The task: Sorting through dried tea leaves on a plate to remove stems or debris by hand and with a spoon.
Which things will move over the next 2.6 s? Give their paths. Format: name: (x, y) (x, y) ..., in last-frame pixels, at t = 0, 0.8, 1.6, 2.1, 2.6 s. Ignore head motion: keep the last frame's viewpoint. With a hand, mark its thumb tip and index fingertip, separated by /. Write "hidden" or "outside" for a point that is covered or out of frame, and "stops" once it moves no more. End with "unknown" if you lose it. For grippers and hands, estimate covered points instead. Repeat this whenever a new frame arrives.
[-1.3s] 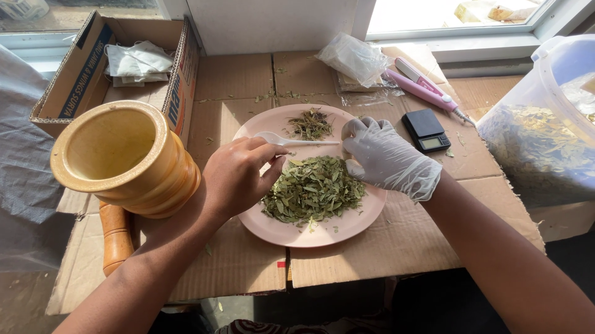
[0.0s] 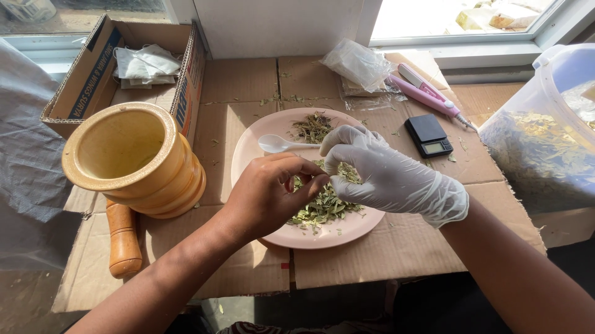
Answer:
small dried tea stem: (329, 175) (313, 148) hidden hidden hidden
left hand: (322, 176)/(324, 174) (303, 149)/(306, 148) (303, 158)/(311, 160) (296, 157)/(307, 160) (298, 155)/(303, 156)
right hand: (334, 184)/(334, 181) (319, 151)/(321, 150) (337, 132)/(336, 121) (335, 138)/(333, 128) (334, 141)/(333, 130)

